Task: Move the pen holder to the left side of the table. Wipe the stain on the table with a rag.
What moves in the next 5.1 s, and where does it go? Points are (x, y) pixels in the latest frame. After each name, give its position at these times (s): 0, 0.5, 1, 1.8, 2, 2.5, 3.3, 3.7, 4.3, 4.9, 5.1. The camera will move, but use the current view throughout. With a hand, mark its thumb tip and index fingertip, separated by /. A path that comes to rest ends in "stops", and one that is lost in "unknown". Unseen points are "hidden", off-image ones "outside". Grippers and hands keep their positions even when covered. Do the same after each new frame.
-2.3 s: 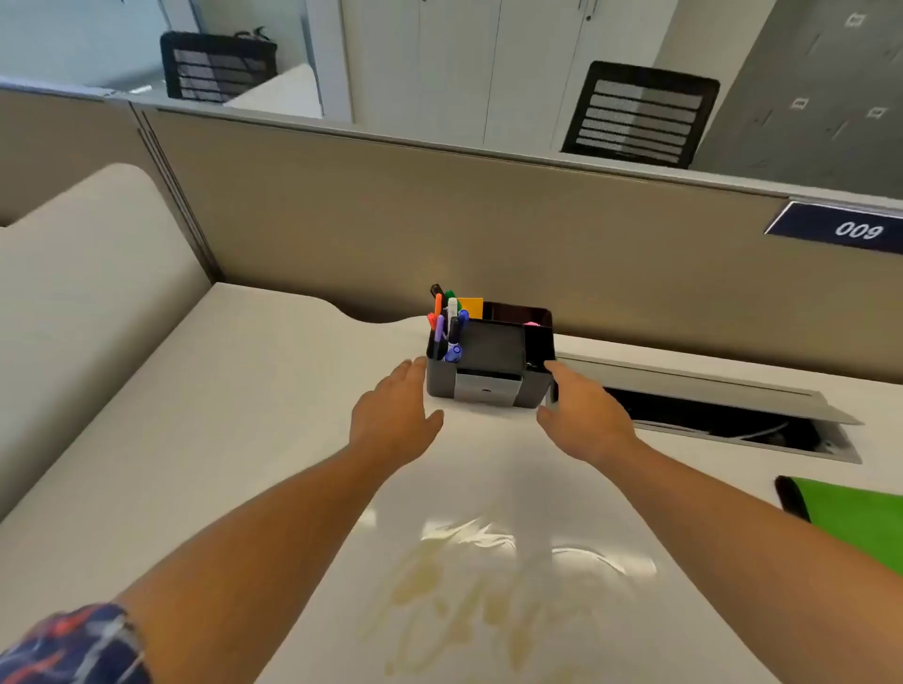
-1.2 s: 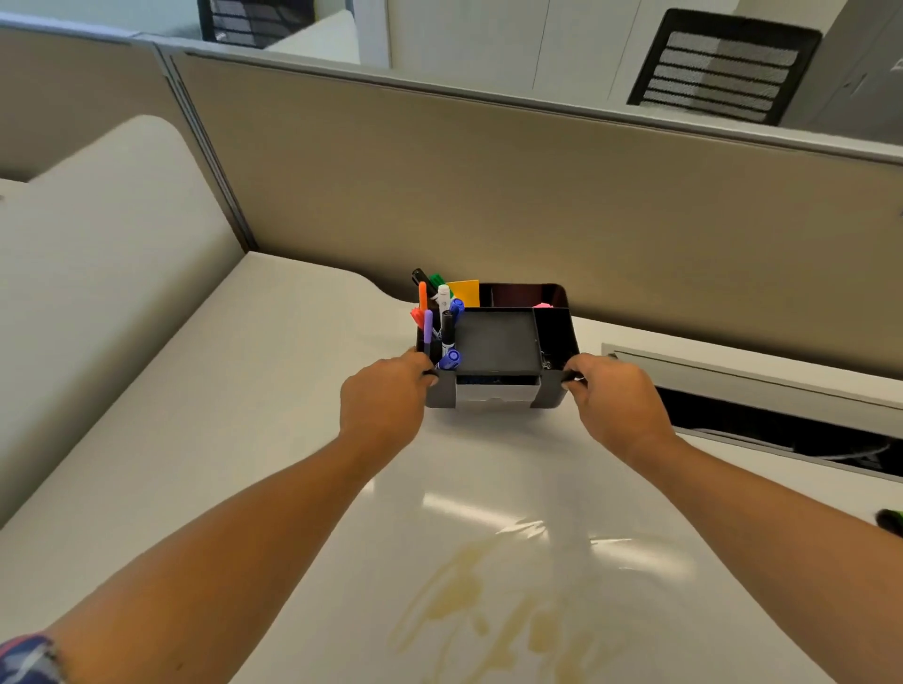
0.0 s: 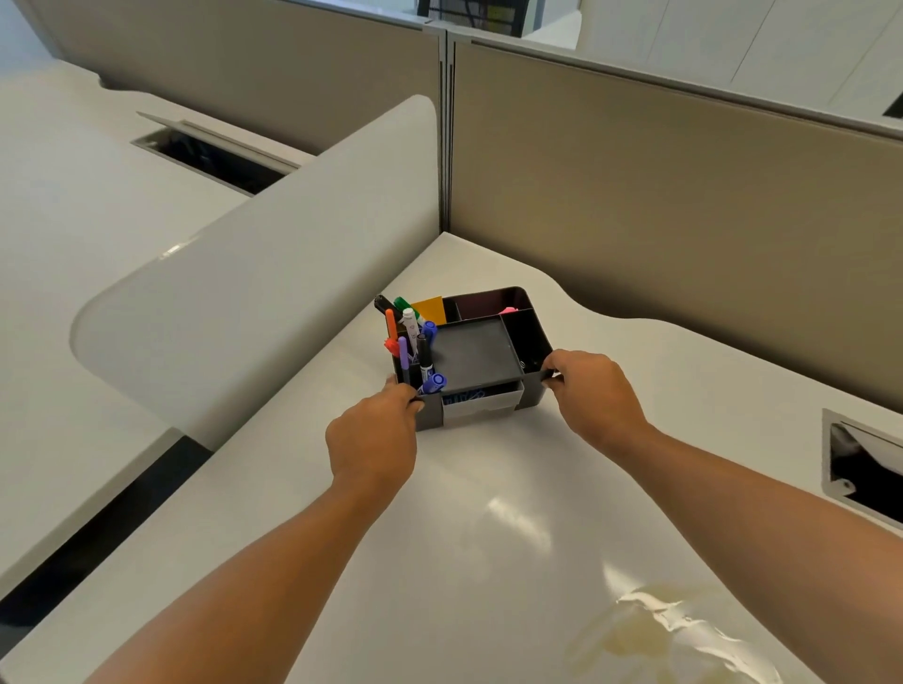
left hand: (414, 399)/(407, 392) (428, 502)/(406, 459) unknown
right hand: (551, 375)/(545, 372) (559, 427)/(579, 368) unknown

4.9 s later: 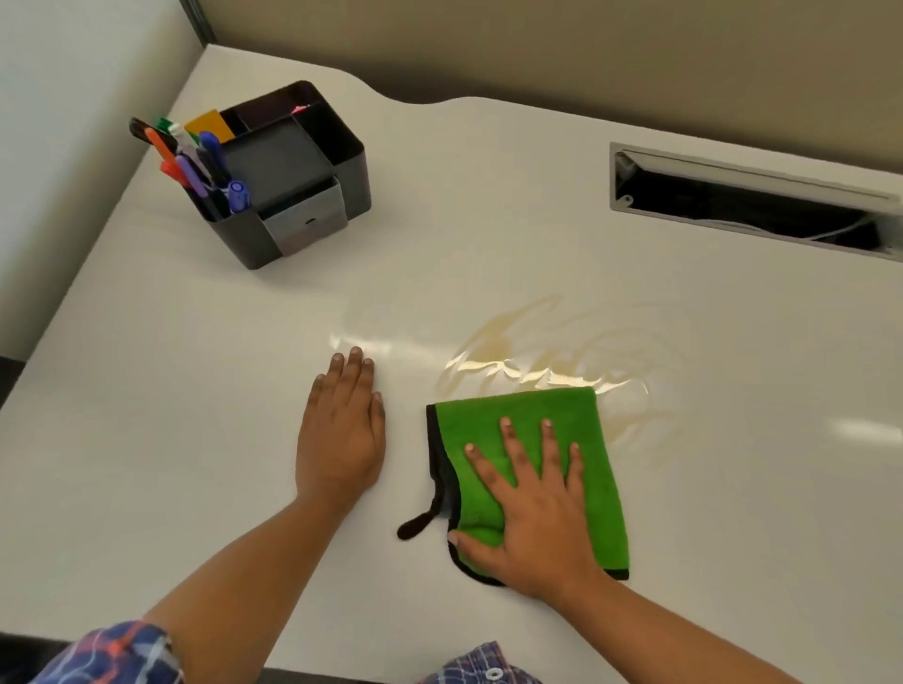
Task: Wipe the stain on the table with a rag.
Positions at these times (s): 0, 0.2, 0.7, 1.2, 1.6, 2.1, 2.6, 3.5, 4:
green rag with black trim: (526, 484) (515, 447) (488, 359) (494, 494) (449, 399) (472, 416) (476, 351) (575, 323) (667, 466)
left hand: (372, 396)/(361, 361) (372, 398)/(365, 362) (372, 398)/(365, 362) (372, 396)/(362, 362) (354, 384)/(330, 349) (353, 386)/(336, 354) (373, 388)/(345, 355) (373, 395)/(342, 358) (376, 396)/(345, 358)
right hand: (450, 530)/(468, 446) (440, 473)/(459, 400) (422, 379)/(435, 311) (406, 529)/(419, 430) (371, 426)/(367, 353) (401, 427)/(408, 365) (427, 348)/(443, 297) (542, 317)/(559, 275) (635, 464)/(655, 404)

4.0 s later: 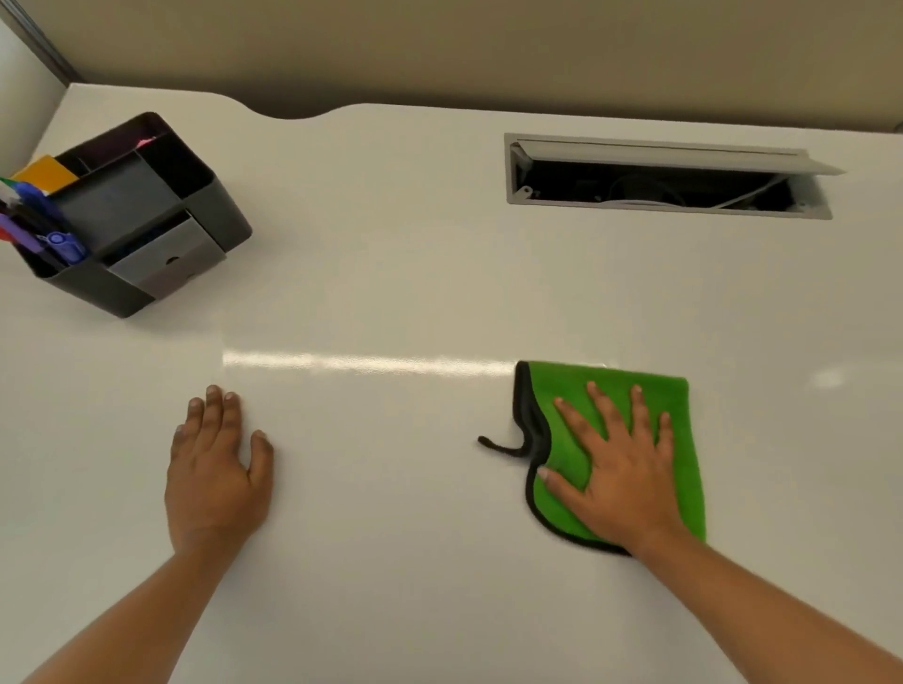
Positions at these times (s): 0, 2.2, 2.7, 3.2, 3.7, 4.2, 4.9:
green rag with black trim: (610, 454) (731, 388) (564, 516) (664, 344) (385, 276) (378, 431) (689, 468)
left hand: (260, 435)/(229, 398) (265, 432)/(232, 400) (260, 434)/(226, 396) (255, 433)/(225, 396) (256, 433)/(227, 394) (241, 426)/(213, 396) (263, 434)/(218, 399)
right hand: (543, 467)/(563, 399) (677, 397)/(699, 340) (501, 550)/(522, 465) (609, 334)/(660, 314) (324, 303)/(346, 244) (328, 478)/(333, 400) (637, 469)/(666, 422)

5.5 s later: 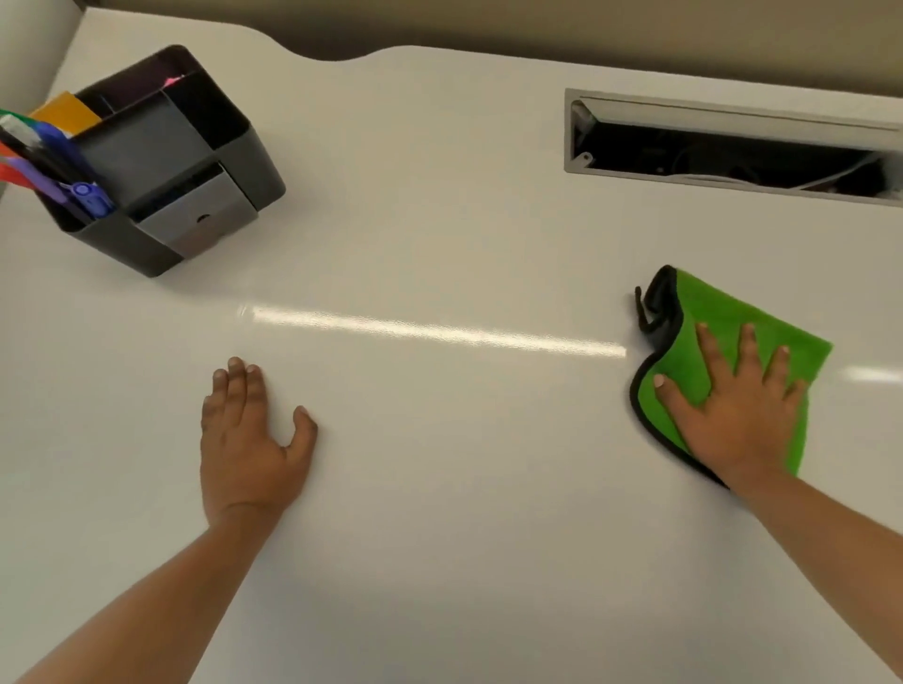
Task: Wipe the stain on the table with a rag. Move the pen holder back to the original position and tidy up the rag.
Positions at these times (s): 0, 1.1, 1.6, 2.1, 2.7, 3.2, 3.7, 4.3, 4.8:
black pen holder with pens: (158, 161) (158, 161) (158, 161) (158, 161) (158, 161) (158, 161) (168, 170) (415, 56) (498, 70)
green rag with black trim: (728, 381) (559, 499) (694, 351) (597, 418) (507, 401) stops
left hand: (299, 410)/(250, 370) (295, 412)/(249, 370) (296, 411)/(247, 371) (297, 410)/(245, 370) (289, 408)/(246, 368) (139, 276)/(13, 232) (103, 238)/(95, 228) (332, 95)/(328, 88) (422, 99)/(415, 91)
right hand: (661, 372)/(703, 331) (502, 526)/(537, 442) (621, 356)/(671, 290) (525, 476)/(541, 371) (431, 413)/(458, 351) (261, 185)/(250, 106) (267, 143)/(256, 145) (506, 81)/(500, 86) (578, 103)/(574, 106)

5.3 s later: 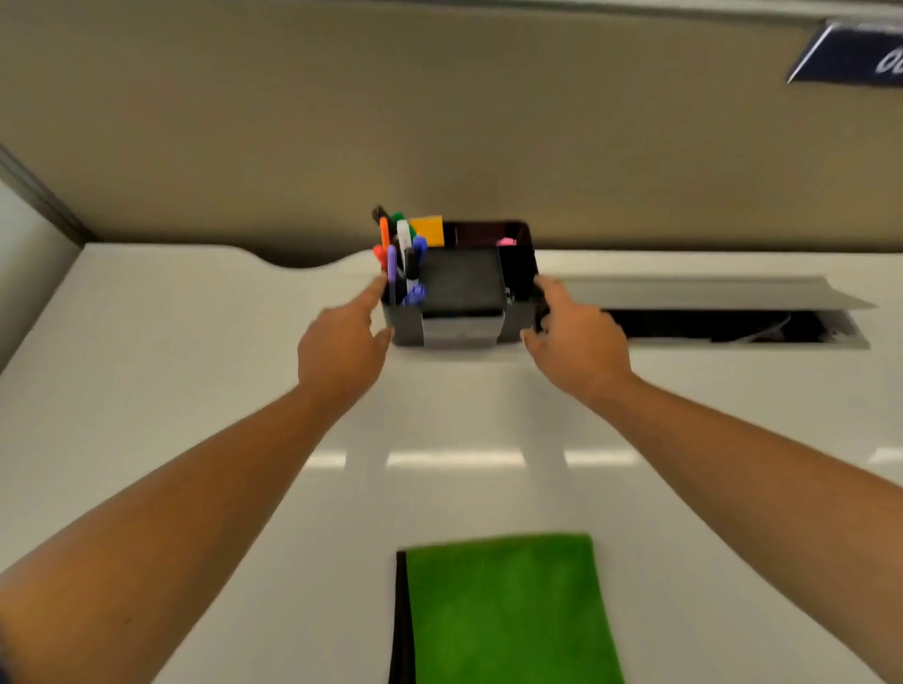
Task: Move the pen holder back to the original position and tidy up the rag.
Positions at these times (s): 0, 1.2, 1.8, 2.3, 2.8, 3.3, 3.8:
green rag with black trim: (502, 616) outside outside outside outside stops
left hand: (390, 324)/(380, 277) outside outside outside (882, 546)/(890, 480) (882, 513)/(875, 450) (880, 517)/(869, 452)
right hand: (527, 326)/(536, 283) outside outside outside outside (870, 445)/(868, 399) (863, 432)/(869, 385)

